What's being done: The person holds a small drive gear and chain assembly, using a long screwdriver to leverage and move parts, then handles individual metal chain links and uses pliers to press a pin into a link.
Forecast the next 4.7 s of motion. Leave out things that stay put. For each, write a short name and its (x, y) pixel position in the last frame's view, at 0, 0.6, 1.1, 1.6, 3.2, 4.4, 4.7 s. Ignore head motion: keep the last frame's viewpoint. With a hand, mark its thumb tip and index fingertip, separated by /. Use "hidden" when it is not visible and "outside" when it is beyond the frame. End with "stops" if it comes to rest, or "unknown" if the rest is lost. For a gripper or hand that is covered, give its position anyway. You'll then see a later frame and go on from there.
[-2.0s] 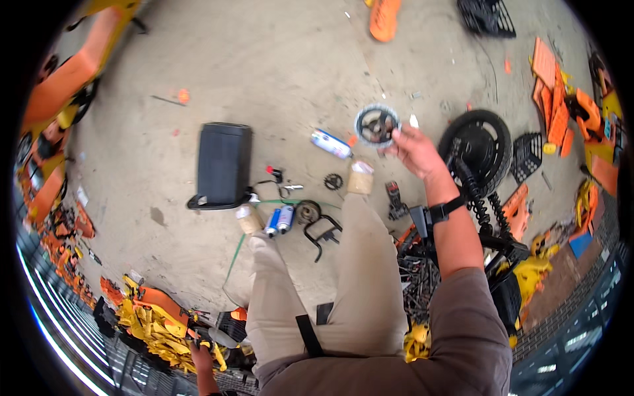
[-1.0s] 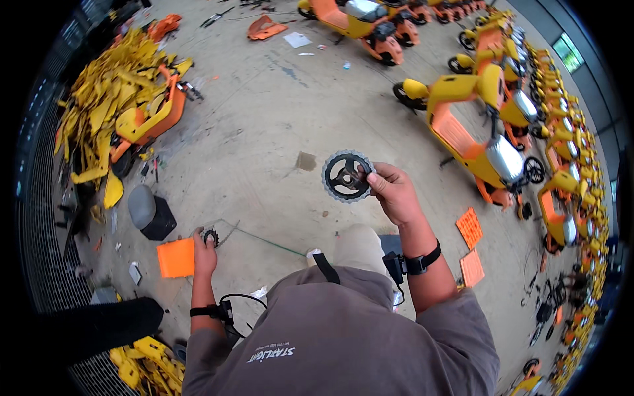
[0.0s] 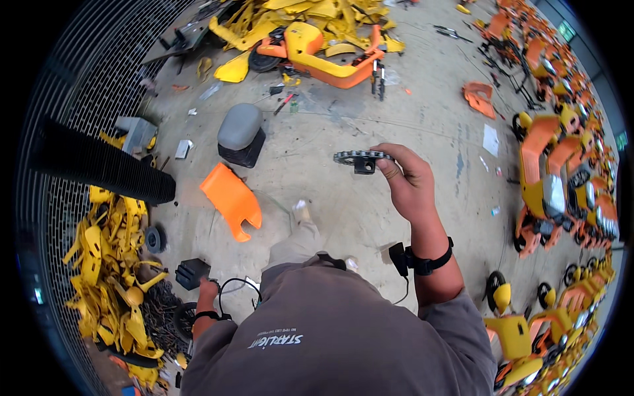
large black sprocket wrapped with chain: (363, 159) (406, 158) (374, 99) (309, 24) (301, 46) (298, 55) (294, 60)
small gear with short chain piece: (207, 207) (195, 141) (221, 32) (242, 14) (265, 62) (268, 96) (263, 105)
left hand: (211, 282)/(207, 277) (198, 149)/(197, 148) (218, 45)/(218, 45) (240, 24)/(242, 25) (267, 69)/(270, 69) (269, 100)/(269, 100) (264, 110)/(264, 110)
right hand: (378, 160)/(375, 149) (411, 156)/(414, 160) (375, 96)/(378, 103) (316, 22)/(315, 25) (303, 37)/(301, 38) (304, 50)/(302, 52) (299, 55)/(300, 57)

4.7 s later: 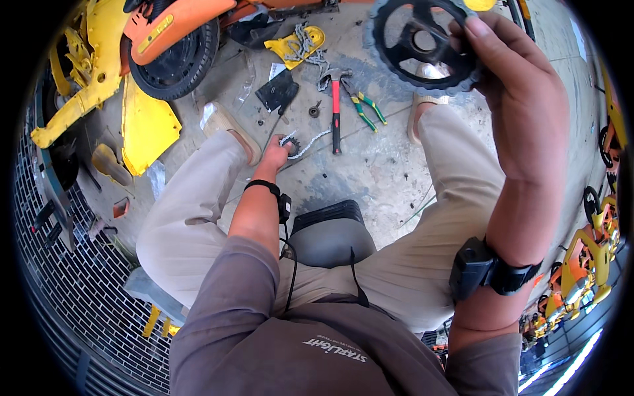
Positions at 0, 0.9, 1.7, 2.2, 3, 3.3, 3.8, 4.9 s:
large black sprocket wrapped with chain: (424, 42) (271, 54) (259, 100) (281, 122) (164, 83) (116, 111) (137, 139) (104, 202)
long screwdriver with black handle: (270, 132) (270, 132) (270, 132) (270, 132) (270, 132) (270, 132) hidden outside
left hand: (290, 143)/(285, 137) (168, 68)/(182, 46) (261, 111)/(272, 56) (237, 89)/(279, 70) (126, 74)/(153, 51) (81, 121)/(90, 92) (114, 142)/(134, 110) (151, 236)/(68, 168)
right hand: (479, 18)/(457, 14) (303, 24)/(296, 25) (285, 80)/(282, 63) (293, 65)/(293, 58) (358, 40)/(355, 47) (355, 99)/(359, 103) (294, 105)/(291, 98) (516, 321)/(541, 306)

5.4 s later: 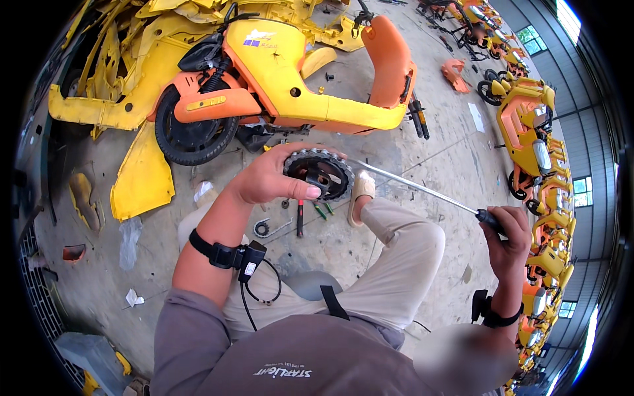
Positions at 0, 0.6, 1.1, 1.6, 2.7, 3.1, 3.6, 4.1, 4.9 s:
large black sprocket wrapped with chain: (319, 174) (311, 180) (313, 183) (314, 185) (302, 203) (303, 206) (304, 206) (302, 212) (299, 222)
long screwdriver with black handle: (431, 192) (422, 190) (423, 192) (422, 178) (386, 227) (388, 231) (395, 230) (395, 230) (410, 237)
left hand: (315, 197)/(339, 156) (307, 208)/(332, 165) (314, 204)/(330, 164) (324, 163)/(328, 165) (320, 159)/(312, 175) (320, 163)/(313, 178) (320, 166)/(312, 180) (319, 172)/(312, 182) (320, 193)/(316, 200)
right hand: (487, 224)/(493, 210) (496, 213)/(503, 198) (504, 204)/(507, 191) (486, 177)/(487, 166) (436, 257)/(434, 243) (431, 260)/(433, 249) (435, 261)/(436, 251) (433, 257)/(436, 245) (440, 255)/(445, 241)

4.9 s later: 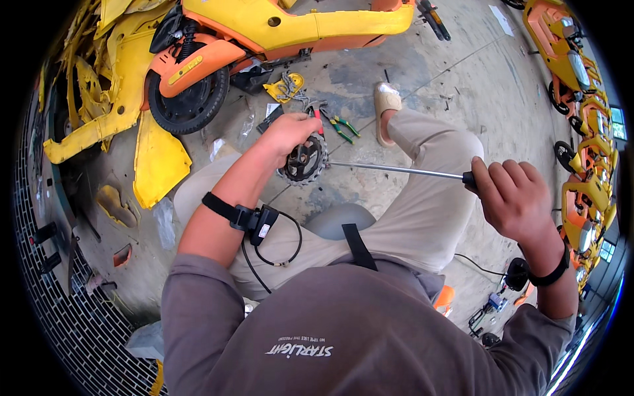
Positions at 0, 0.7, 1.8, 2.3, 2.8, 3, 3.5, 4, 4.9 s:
large black sprocket wrapped with chain: (303, 158) (301, 124) (283, 116) (285, 116) (285, 117) (285, 117) (285, 116) (290, 119) (350, 157)
long screwdriver with black handle: (411, 171) (414, 145) (398, 166) (407, 161) (407, 159) (408, 159) (409, 159) (418, 155) (369, 208)
left hand: (320, 119)/(318, 129) (287, 107)/(292, 92) (263, 92)/(275, 83) (270, 98)/(275, 83) (273, 101)/(278, 83) (273, 99)/(277, 83) (276, 97)/(278, 84) (294, 100)/(294, 89) (359, 139)/(357, 136)
right hand: (478, 185)/(482, 166) (477, 191)/(478, 172) (473, 214)/(478, 179) (480, 214)/(487, 179) (484, 212)/(488, 179) (484, 213)/(488, 179) (485, 212)/(488, 179) (499, 201)/(499, 168) (467, 202)/(452, 178)

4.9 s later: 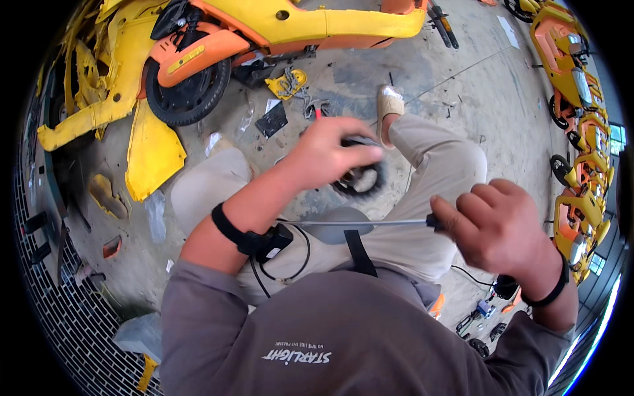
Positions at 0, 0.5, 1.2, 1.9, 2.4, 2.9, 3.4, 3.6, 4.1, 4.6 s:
large black sprocket wrapped with chain: (359, 167) (302, 122) (306, 105) (311, 96) (304, 100) (322, 107) (323, 110) (323, 110) (323, 113) (322, 116)
long screwdriver with black handle: (376, 223) (439, 113) (305, 35) (331, 22) (344, 37) (293, 47) (300, 41) (312, 37) (337, 33) (328, 42)
left hand: (370, 150)/(366, 145) (313, 96)/(309, 94) (308, 84)/(299, 83) (314, 85)/(310, 79) (303, 79)/(304, 81) (322, 90)/(324, 92) (322, 95)/(320, 93) (321, 98)/(318, 95) stops
right hand: (475, 222)/(463, 198) (477, 180)/(474, 176) (334, 99)/(342, 87) (328, 89)/(336, 77) (366, 93)/(366, 84) (339, 94)/(340, 80) (337, 93)/(341, 83) (336, 94)/(341, 86) (335, 93)/(340, 89) (333, 99)/(334, 96)

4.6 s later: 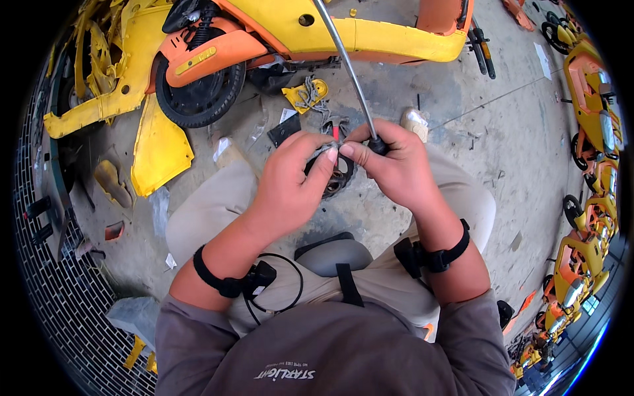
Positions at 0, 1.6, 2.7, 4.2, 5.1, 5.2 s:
large black sprocket wrapped with chain: (332, 169) (331, 148) (332, 159) (327, 195) stops
long screwdriver with black handle: (352, 75) (361, 68) (343, 84) (286, 144) stops
left hand: (333, 156)/(333, 146) (331, 142)/(329, 135) (320, 161)/(329, 147) (308, 189)/(323, 181) stops
right hand: (347, 150)/(350, 144) (351, 147)/(351, 134) (350, 155)/(346, 155) (341, 194)/(338, 188) (349, 198)/(350, 189) (349, 197)/(350, 189)

